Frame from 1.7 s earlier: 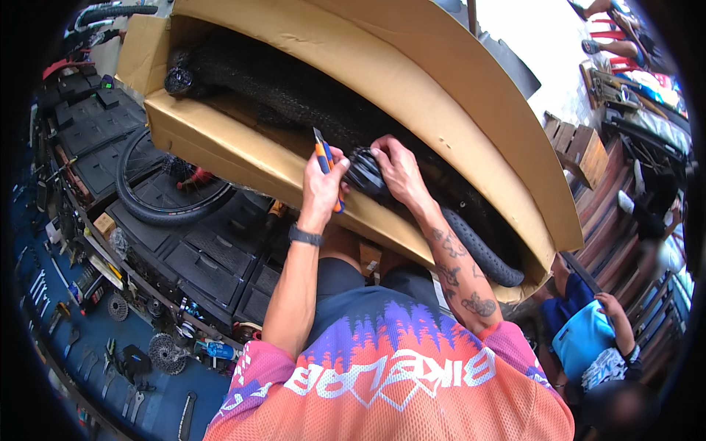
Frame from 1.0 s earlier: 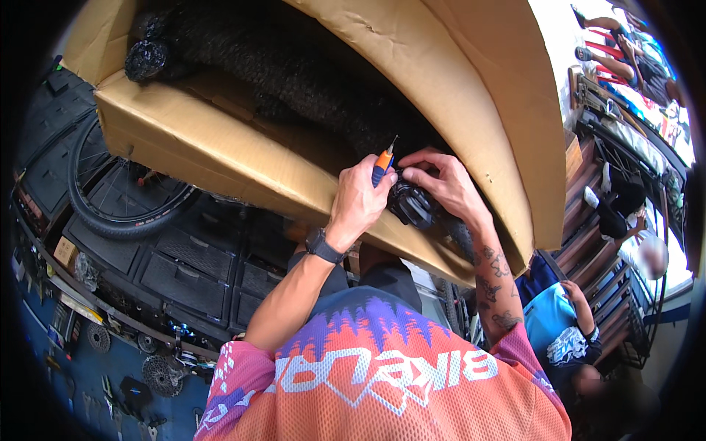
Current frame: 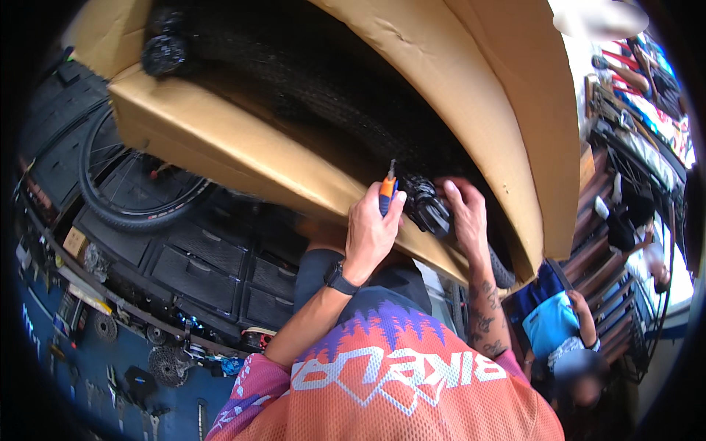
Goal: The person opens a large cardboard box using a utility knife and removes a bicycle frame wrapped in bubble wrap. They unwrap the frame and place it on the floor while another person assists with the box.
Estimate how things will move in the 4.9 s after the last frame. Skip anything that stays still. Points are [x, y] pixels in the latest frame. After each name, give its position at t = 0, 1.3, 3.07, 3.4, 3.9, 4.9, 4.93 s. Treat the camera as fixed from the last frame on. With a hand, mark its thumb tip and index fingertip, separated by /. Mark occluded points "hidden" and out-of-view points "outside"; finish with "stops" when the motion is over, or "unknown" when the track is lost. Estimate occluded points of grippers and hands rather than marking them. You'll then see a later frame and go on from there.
orange and blue utility knife: [387, 192] [160, 321] hidden hidden hidden hidden hidden
bubble-wrapped bicycle frame with rear wheel: [370, 132] [370, 132] [364, 153] [357, 147] [355, 138] [370, 132] [368, 133]
left hand: [402, 195]/[393, 201] [169, 319]/[160, 325] [357, 155]/[388, 120] [347, 127]/[379, 113] [334, 109]/[365, 101] [357, 105]/[377, 95] [365, 100]/[381, 85]
right hand: [445, 186]/[439, 185] [455, 207]/[475, 185] [473, 252]/[463, 240] [473, 248]/[463, 234] [474, 246]/[468, 233] [495, 238]/[491, 227] [494, 239]/[490, 227]

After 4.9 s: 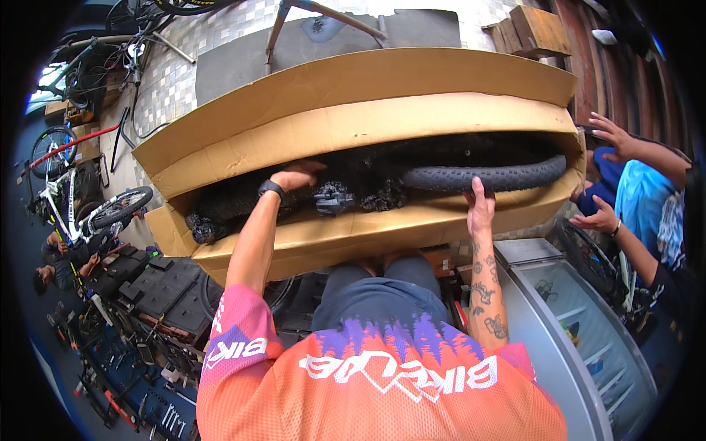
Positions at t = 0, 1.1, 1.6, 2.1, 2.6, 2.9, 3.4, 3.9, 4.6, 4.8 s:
bubble-wrapped bicycle frame with rear wheel: [331, 192] [326, 186] [312, 168] [302, 171] [301, 174] [314, 193] [336, 204] [335, 198] [341, 189] [383, 200]
left hand: [315, 176]/[320, 159] [340, 151]/[337, 135] [329, 148]/[333, 136] [322, 148]/[324, 136] [313, 163]/[314, 152] [317, 178]/[318, 167] [334, 178]/[334, 171] [331, 180]/[330, 172] [358, 158]/[359, 153] [459, 199]/[460, 178]
right hand: [476, 179]/[476, 172] [438, 216]/[446, 230] [442, 219]/[446, 221] [437, 216]/[439, 216] [433, 217]/[437, 217] [486, 228]/[487, 223] [566, 226]/[550, 212] [533, 226]/[524, 212] [558, 227]/[529, 196] [552, 211]/[524, 176]

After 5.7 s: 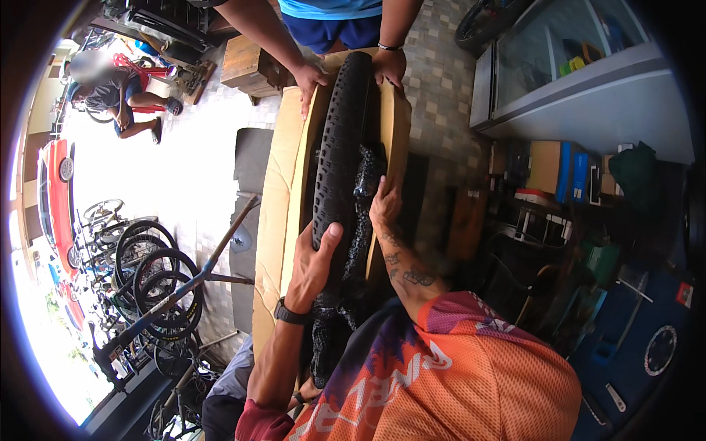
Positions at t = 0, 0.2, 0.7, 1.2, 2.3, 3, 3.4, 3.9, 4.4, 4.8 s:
bubble-wrapped bicycle frame with rear wheel: [342, 276] [344, 271] [333, 297] [318, 327] [287, 381] [268, 322] [241, 306] [263, 345] [242, 345] [256, 343]
large cardboard bike box: [320, 209] [320, 209] [320, 209] [320, 209] [320, 209] [320, 209] [320, 209] [315, 320] [302, 327] [311, 287]
left hand: [339, 223]/[338, 222] [336, 218]/[333, 222] [293, 223]/[306, 243] [270, 253]/[289, 280] [323, 438]/[319, 435] [389, 352]/[391, 351] [352, 341]/[349, 336] [296, 317]/[294, 299] [291, 325]/[290, 310] [320, 300]/[311, 293]
right hand: [385, 176]/[397, 171] [389, 178]/[397, 169] [388, 173]/[387, 168] [344, 367]/[317, 346] [299, 384]/[282, 374] [171, 338]/[162, 311] [128, 337]/[113, 321] [146, 390]/[157, 377] [149, 348]/[170, 355] [182, 423]/[206, 413]

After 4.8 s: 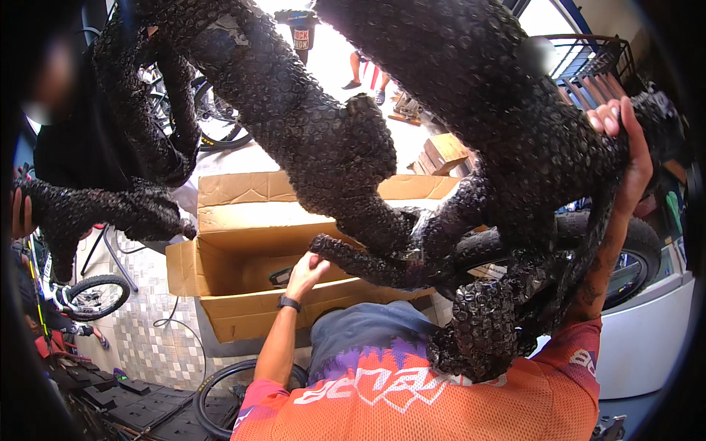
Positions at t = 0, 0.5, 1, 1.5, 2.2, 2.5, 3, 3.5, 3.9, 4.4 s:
bubble-wrapped bicycle frame with rear wheel: [463, 165] [462, 169] [469, 153] [476, 108] [491, 160] [464, 166] [432, 197] [385, 234] [423, 229] [384, 239]
large cardboard bike box: [320, 248] [336, 250] [364, 241] [408, 236] [451, 175] stops
bubble-wrapped handlebar: [94, 209] [94, 209] [94, 209] [94, 209] [94, 209] [94, 209] [94, 209] [94, 209] [91, 161] [163, 12]
left hand: [330, 262]/[321, 250] [347, 281]/[341, 278] [412, 249]/[410, 242] [419, 211]/[424, 209] [313, 187]/[335, 194] [324, 199]/[337, 216] [309, 225]/[319, 235] [153, 308]/[161, 313] [76, 226]/[57, 258] [76, 138]/[45, 132]

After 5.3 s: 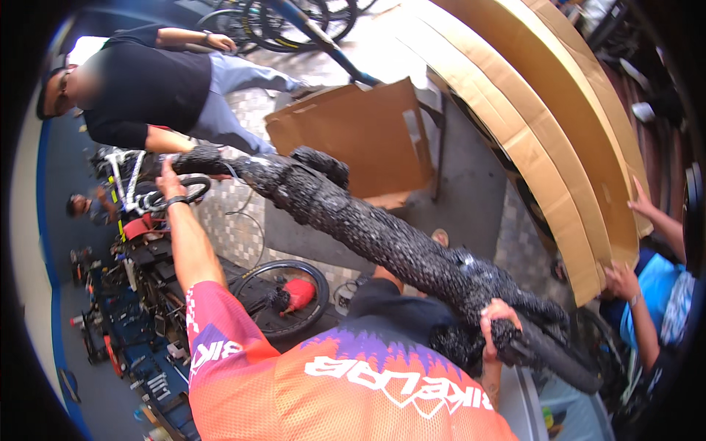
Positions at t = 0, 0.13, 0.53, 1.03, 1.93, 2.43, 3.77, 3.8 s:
bubble-wrapped bicycle frame with rear wheel: [425, 262] [437, 269] [436, 269] [390, 250] [352, 233] [339, 222] [341, 215] [342, 216]
bubble-wrapped handlebar: [199, 163] [200, 163] [214, 209] [225, 239] [249, 249] [251, 246] [289, 250] [288, 250]
left hand: [166, 157]/[170, 165] [165, 156]/[167, 166] [150, 205]/[154, 216] [182, 239]/[179, 249] [213, 269]/[223, 277] [220, 269]/[228, 271] [293, 276]/[304, 273] [293, 276]/[302, 273]
right hand: [484, 320]/[491, 318] [484, 317]/[491, 317] [468, 313]/[475, 315] [423, 281]/[428, 281] [370, 258]/[375, 257] [347, 246]/[354, 242] [363, 231]/[362, 224] [363, 230]/[362, 224]

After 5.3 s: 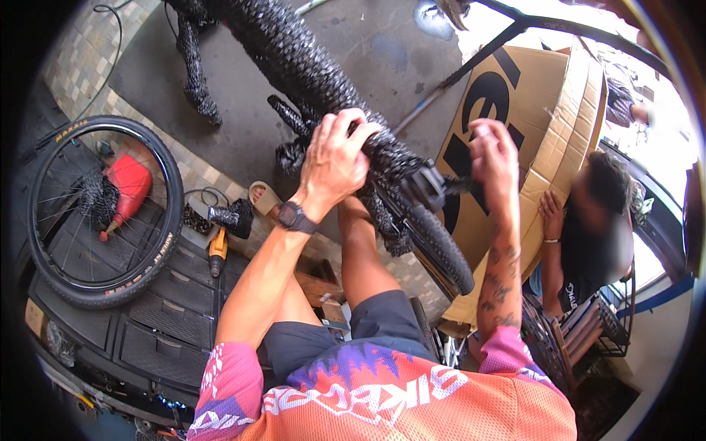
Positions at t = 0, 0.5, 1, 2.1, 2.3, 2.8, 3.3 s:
bubble-wrapped bicycle frame with rear wheel: [336, 110] [334, 115] [334, 115] [390, 151] [340, 122] [331, 116] [329, 110]
large cardboard bike box: [529, 171] [529, 171] [529, 171] [529, 171] [529, 171] [530, 197] [523, 213]
small black wrapped bike part: [455, 185] [302, 259] [338, 234] [555, 239] [519, 238] hidden hidden
left hand: [355, 150]/[377, 124] [313, 260]/[306, 258] [335, 269]/[337, 268] [466, 142]/[477, 113] [383, 110]/[377, 69] [359, 109]/[339, 98] [364, 102]/[341, 107]
right hand: [474, 139]/[467, 137] [396, 221]/[397, 216] [376, 241]/[372, 203] [541, 240]/[555, 248] [514, 226]/[526, 224] [499, 247]/[504, 251] [508, 244]/[517, 245]

